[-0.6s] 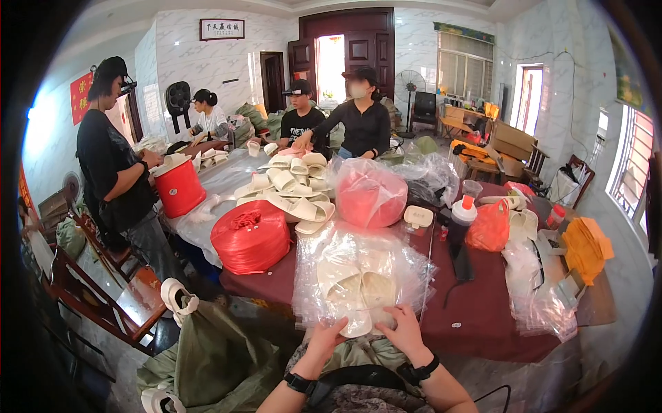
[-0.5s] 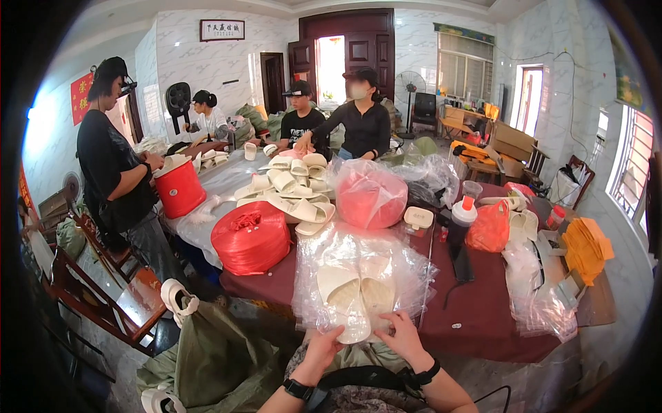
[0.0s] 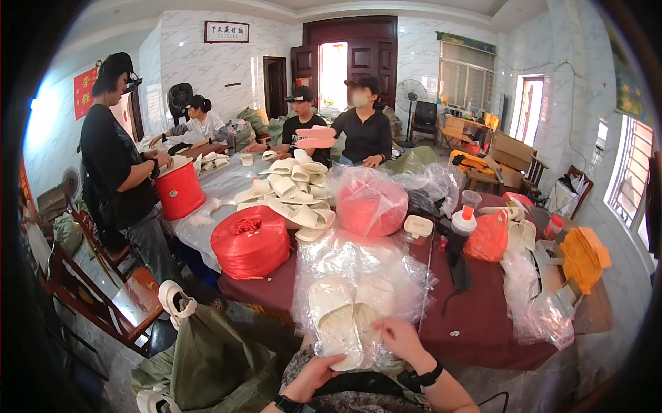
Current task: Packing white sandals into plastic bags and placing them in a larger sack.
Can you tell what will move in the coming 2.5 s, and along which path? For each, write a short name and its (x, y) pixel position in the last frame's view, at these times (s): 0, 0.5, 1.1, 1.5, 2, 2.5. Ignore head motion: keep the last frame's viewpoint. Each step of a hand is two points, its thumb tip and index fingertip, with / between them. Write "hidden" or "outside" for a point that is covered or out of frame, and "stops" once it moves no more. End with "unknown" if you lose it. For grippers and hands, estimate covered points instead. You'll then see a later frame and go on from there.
pair of white sandals in a clear plastic bag: (351, 328) (315, 335) (198, 341) (239, 376) hidden hidden
left hand: (343, 355)/(346, 350) (293, 366)/(295, 350) (195, 370)/(184, 370) (234, 390)/(229, 391) (248, 390)/(231, 375) (273, 395)/(273, 392)
right hand: (380, 336)/(375, 321) (378, 315)/(380, 298) (374, 321)/(379, 300) (375, 321)/(380, 300) unknown

